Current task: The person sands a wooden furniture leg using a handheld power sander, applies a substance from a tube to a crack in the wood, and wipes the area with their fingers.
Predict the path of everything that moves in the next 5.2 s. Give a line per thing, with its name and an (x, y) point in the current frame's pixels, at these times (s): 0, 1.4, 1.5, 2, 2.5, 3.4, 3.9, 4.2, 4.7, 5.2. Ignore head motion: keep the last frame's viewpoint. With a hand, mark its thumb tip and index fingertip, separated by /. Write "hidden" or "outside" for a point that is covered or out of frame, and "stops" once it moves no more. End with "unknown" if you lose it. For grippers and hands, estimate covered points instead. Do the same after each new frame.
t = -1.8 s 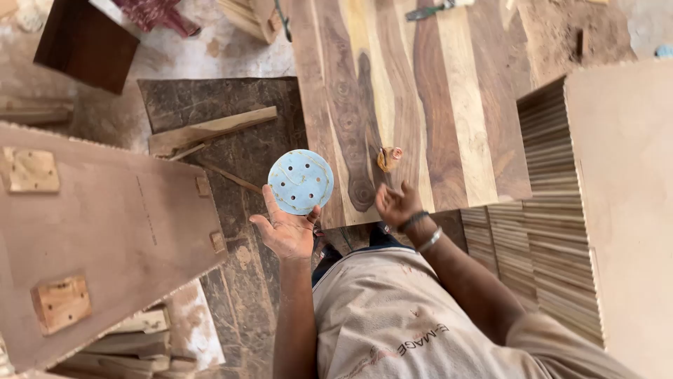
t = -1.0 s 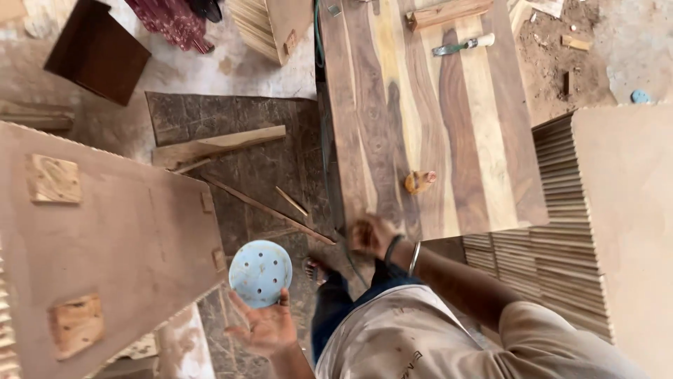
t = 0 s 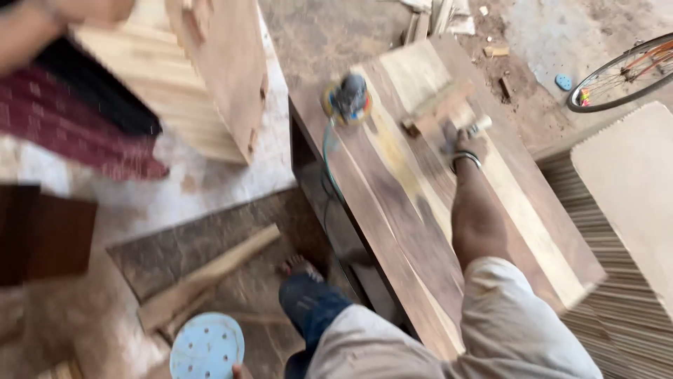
blue sanding disc: (207, 348) outside outside outside outside outside (126, 254) (51, 182) (3, 44) outside
putty knife with white and green handle: (472, 131) outside outside outside hidden hidden (2, 228) outside outside outside
left hand: (204, 347)/(211, 320) outside outside outside outside outside (99, 307)/(115, 273) (21, 221)/(46, 193) outside/(8, 59) outside
right hand: (506, 83)/(508, 86) outside outside outside outside (454, 320)/(472, 318) (226, 178)/(244, 179) (142, 135)/(156, 130) (43, 18)/(58, 22) outside

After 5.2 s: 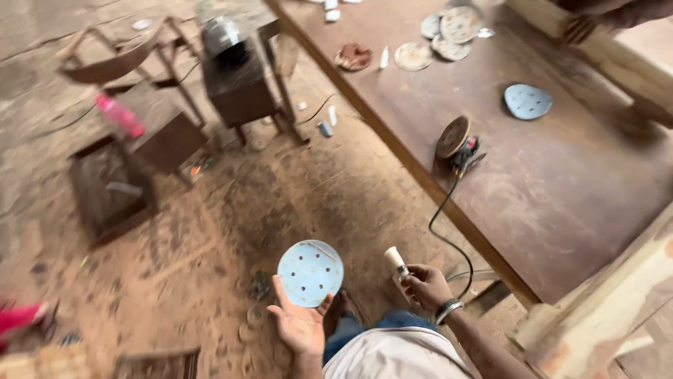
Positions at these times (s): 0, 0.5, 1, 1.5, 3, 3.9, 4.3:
blue sanding disc: (310, 273) (347, 154) (392, 84) (439, 50) (452, 55) (484, 46) (505, 50)
putty knife with white and green handle: (400, 266) (411, 127) (424, 61) (444, 28) stops
black and yellow power sander: (461, 147) (461, 147) (461, 147) hidden (478, 167) (540, 124) (534, 83)
left hand: (265, 307)/(277, 275) (309, 163)/(319, 154) (353, 81)/(366, 84) (406, 29)/(422, 45) (420, 31)/(433, 48) (453, 20)/(468, 37) (478, 27)/(493, 43)
right hand: (408, 278)/(402, 270) (419, 158)/(417, 142) (430, 123)/(432, 100) unknown

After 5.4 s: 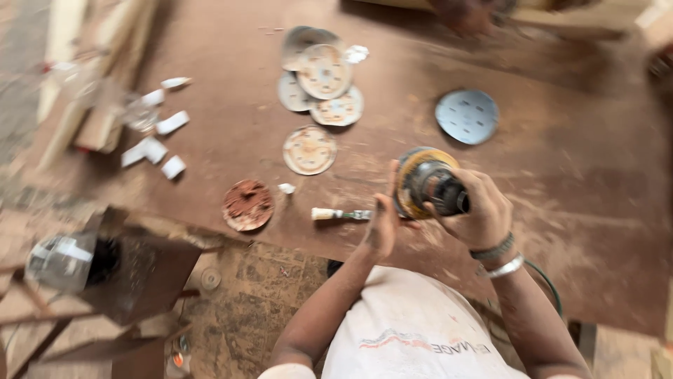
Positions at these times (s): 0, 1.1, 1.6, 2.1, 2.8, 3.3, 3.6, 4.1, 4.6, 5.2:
blue sanding disc: (404, 168) (396, 163) (396, 164) (402, 177) (414, 175) (386, 199) (393, 201) (381, 212) (390, 216) (400, 220)
black and yellow power sander: (432, 186) (420, 189) (421, 189) (435, 191) (457, 191) (424, 213) (429, 217) (415, 226) (427, 216) (428, 238)
left hand: (374, 195)/(391, 162) (363, 199)/(381, 167) (364, 198)/(383, 167) (361, 208)/(381, 164) (357, 191)/(415, 168) (369, 172)/(431, 147) (380, 174)/(440, 143) (377, 170)/(434, 145) (383, 188)/(426, 167) (417, 192)/(465, 208)
right hand: (426, 202)/(453, 171) (416, 206)/(440, 171) (415, 206)/(441, 170) (427, 208)/(463, 180) (439, 212)/(500, 183) (412, 234)/(458, 204) (416, 236)/(465, 206) (403, 249)/(442, 213) (416, 235)/(445, 201) (414, 261)/(447, 225)

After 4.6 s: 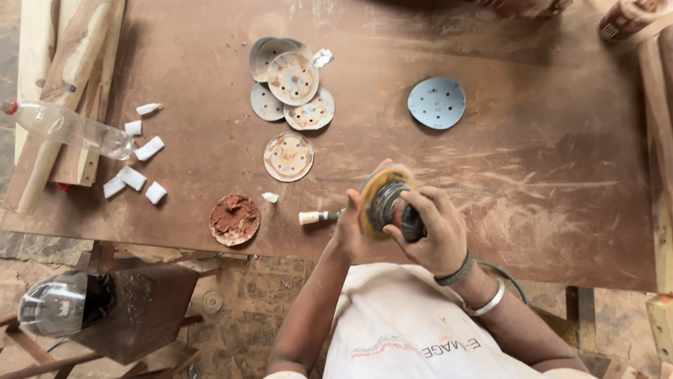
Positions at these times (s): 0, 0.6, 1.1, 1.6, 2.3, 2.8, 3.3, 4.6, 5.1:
blue sanding disc: (359, 213) (372, 216) (446, 208) (633, 340) outside hidden hidden (621, 250) hidden
putty knife with white and green handle: (321, 217) (321, 217) (321, 217) (321, 217) (321, 217) (321, 217) (321, 217) (298, 268) (230, 199)
black and yellow power sander: (393, 207) (397, 232) (457, 240) (622, 349) outside hidden hidden (630, 277) (487, 209)
wooden furniture leg with filler patches: outside outside outside outside outside outside (539, 176) (472, 222) (472, 222)
left hand: (345, 188)/(389, 161) (385, 186)/(435, 193) (459, 225)/(477, 228) (602, 287)/(617, 264) (630, 283)/outside unknown
right hand: (388, 228)/(405, 190) (391, 253)/(413, 212) (457, 252)/(521, 225) (665, 365)/outside outside outside outside (659, 273)/(659, 268) (474, 208)/(504, 178)

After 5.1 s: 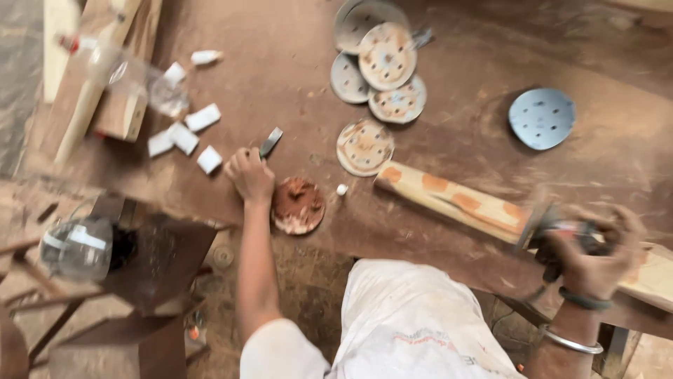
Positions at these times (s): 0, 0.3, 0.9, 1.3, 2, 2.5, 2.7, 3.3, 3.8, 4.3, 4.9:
black and yellow power sander: (563, 238) (523, 227) (541, 213) stops
open tub of wood filler: outside outside outside outside (370, 108) (310, 92) stops
small white glue tube: (342, 189) (342, 189) (333, 175) (328, 174) (317, 173) (289, 108) (303, 99) (395, 101) stops
left hand: (267, 164)/(261, 154) (336, 184)/(334, 155) (353, 176)/(343, 152) unknown
right hand: (554, 238)/(604, 216) (513, 230)/(561, 203) (642, 175)/(672, 159) outside (403, 122)/(397, 113) (357, 141)/(355, 109) (436, 181)/(444, 154) (656, 282)/outside (644, 285)/outside (595, 310)/(610, 266) (672, 241)/(629, 208)

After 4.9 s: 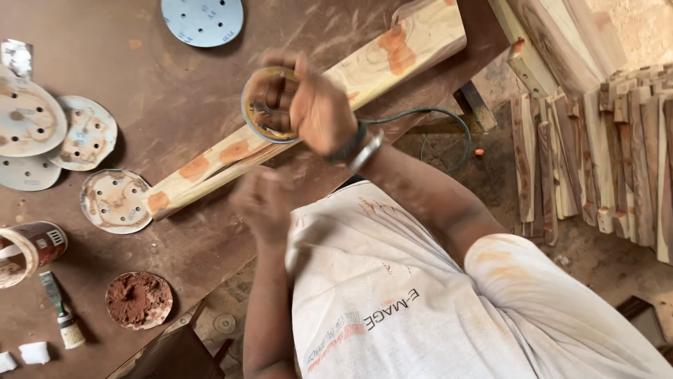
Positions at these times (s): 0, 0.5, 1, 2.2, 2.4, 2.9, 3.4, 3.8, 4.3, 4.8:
left hand: (269, 171)/(283, 181) (409, 226)/(402, 165) (299, 201)/(306, 171) (333, 188)/(326, 178) (338, 180)/(333, 185) (323, 161)/(323, 168) (334, 171)/(340, 174) (320, 158)/(331, 152) (323, 158)/(326, 147) (309, 171)/(305, 171)
right hand: (306, 61)/(270, 63) outside outside (353, 151)/(357, 153) (350, 154)/(352, 156) (361, 132)/(357, 140) (351, 131)/(346, 141) (343, 135)/(340, 146) (345, 154)/(334, 158) (353, 164)/(353, 156)

